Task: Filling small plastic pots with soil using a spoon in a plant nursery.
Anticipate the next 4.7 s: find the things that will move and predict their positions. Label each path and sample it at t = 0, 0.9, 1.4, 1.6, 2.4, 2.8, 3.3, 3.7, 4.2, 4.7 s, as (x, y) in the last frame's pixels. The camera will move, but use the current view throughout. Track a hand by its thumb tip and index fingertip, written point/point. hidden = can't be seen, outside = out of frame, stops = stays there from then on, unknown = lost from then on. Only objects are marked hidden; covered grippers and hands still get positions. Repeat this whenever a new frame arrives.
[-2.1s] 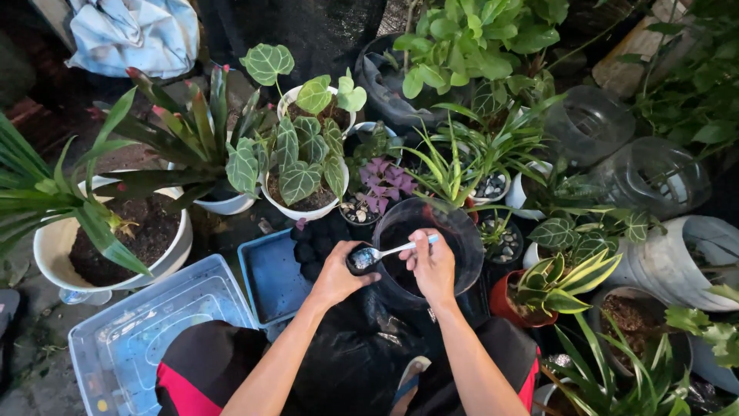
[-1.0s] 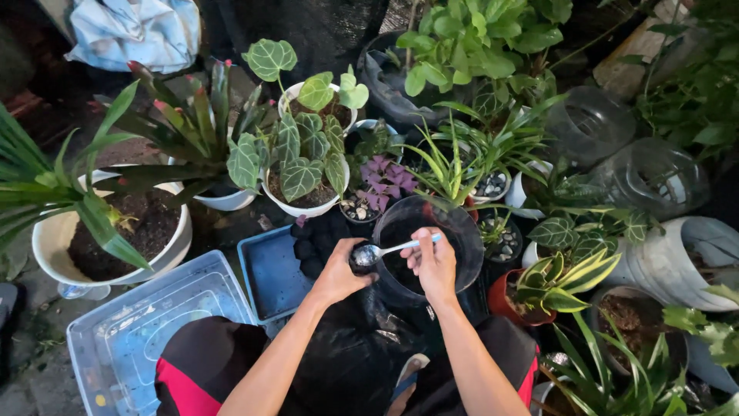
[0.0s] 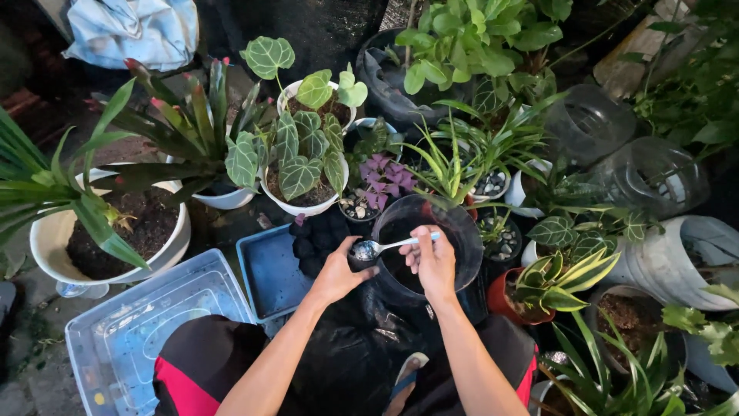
metal spoon: (393, 245) (392, 245) (392, 248) (389, 248) (421, 233) (403, 252) (387, 245) (397, 239) (441, 227) (447, 224)
small black plastic seedling pot: (363, 255) (361, 257) (361, 258) (360, 258) (358, 252) (354, 248) (357, 252) (352, 247) (305, 271) (314, 283)
left hand: (377, 275)/(364, 240) (377, 276)/(366, 240) (378, 278)/(369, 238) (377, 279)/(368, 243) (374, 270)/(364, 236) (373, 267)/(358, 233) (374, 268)/(361, 235) (368, 262)/(355, 229) (313, 286)/(299, 264) (314, 297)/(306, 277)
right hand: (426, 228)/(413, 235) (425, 228)/(412, 235) (423, 228)/(412, 237) (423, 228)/(411, 237) (460, 224)/(442, 224) (416, 244)/(409, 247) (419, 232)/(406, 238) (435, 229)/(420, 232) (485, 219)/(468, 222) (491, 216)/(471, 221)

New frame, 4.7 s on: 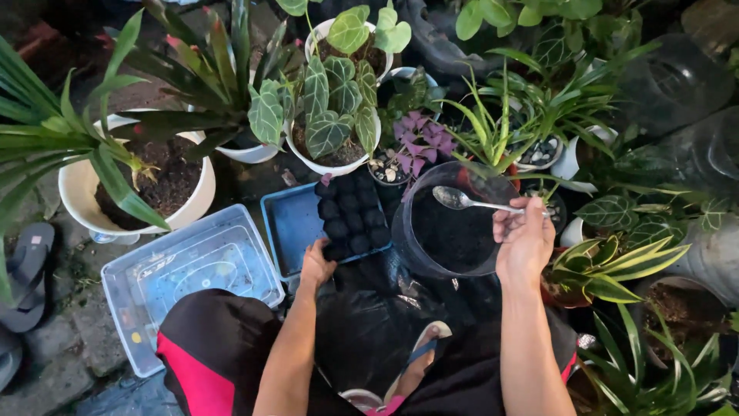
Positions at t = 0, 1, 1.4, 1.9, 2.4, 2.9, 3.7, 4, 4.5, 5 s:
left hand: (335, 262)/(328, 240) (322, 233)/(321, 239) (309, 221)/(315, 230) (311, 213)/(319, 220) (312, 202)/(325, 196) (311, 204)/(358, 210) (360, 215)/(358, 188) (375, 207)/(371, 177) (375, 198)/(372, 168) (356, 239)/(358, 225)
right hand: (543, 200)/(517, 203) (538, 201)/(513, 205) (540, 203)/(515, 206) (494, 207)/(485, 204) (439, 244)/(449, 251) (355, 224)/(360, 212) (336, 290)/(338, 294) (315, 295)/(320, 297) (306, 296)/(310, 296) (344, 285)/(346, 281)

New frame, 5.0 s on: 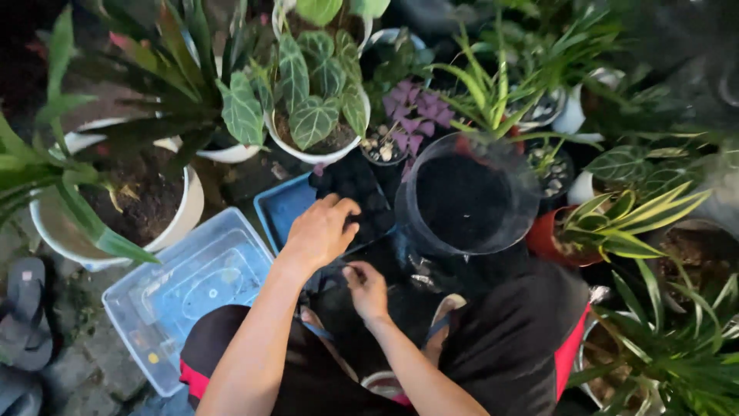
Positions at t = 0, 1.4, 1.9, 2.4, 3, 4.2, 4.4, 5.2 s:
small black plastic seedling bag: (336, 273) hidden hidden hidden (383, 212) (386, 205) (389, 209) (398, 214)
left hand: (354, 229)/(354, 214) (371, 248)/(372, 238) (370, 247)/(371, 237) (364, 241)/(365, 231) (377, 222)/(370, 211) (384, 233)/(384, 223) (381, 231)/(381, 222) (395, 241)/(395, 237)

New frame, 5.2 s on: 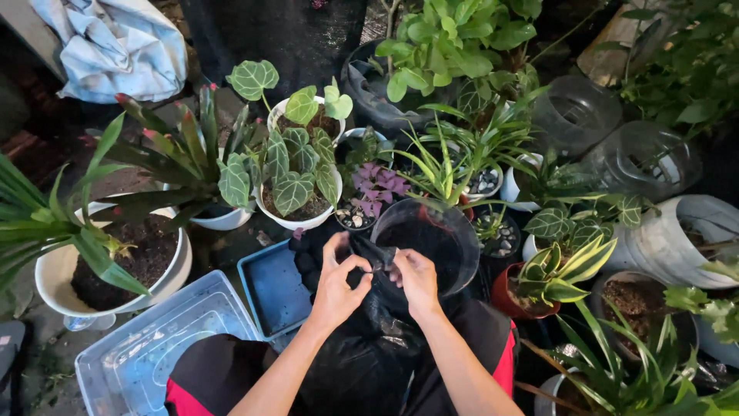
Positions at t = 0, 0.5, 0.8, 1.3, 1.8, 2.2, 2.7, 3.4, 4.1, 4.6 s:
small black plastic seedling bag: (372, 254) (375, 252) (380, 254) (385, 251) (391, 256) (391, 256) (374, 255) (387, 260) (373, 256) (352, 253)
left hand: (369, 273)/(368, 268) (376, 275)/(377, 270) (381, 278)/(382, 274) (360, 256)/(360, 236) (365, 257)/(371, 249) (365, 258)/(370, 249) (344, 249)/(354, 250) (363, 258)/(369, 251) (359, 247)/(359, 249) (338, 243)/(346, 244)
right hand: (396, 254)/(392, 261) (392, 250)/(393, 256) (387, 248)/(386, 250) (400, 246)/(390, 246) (390, 251)/(389, 256) (393, 251)/(386, 255) (378, 270)/(374, 268) (388, 252)/(384, 253) (377, 264)/(374, 256) (415, 240)/(413, 237)

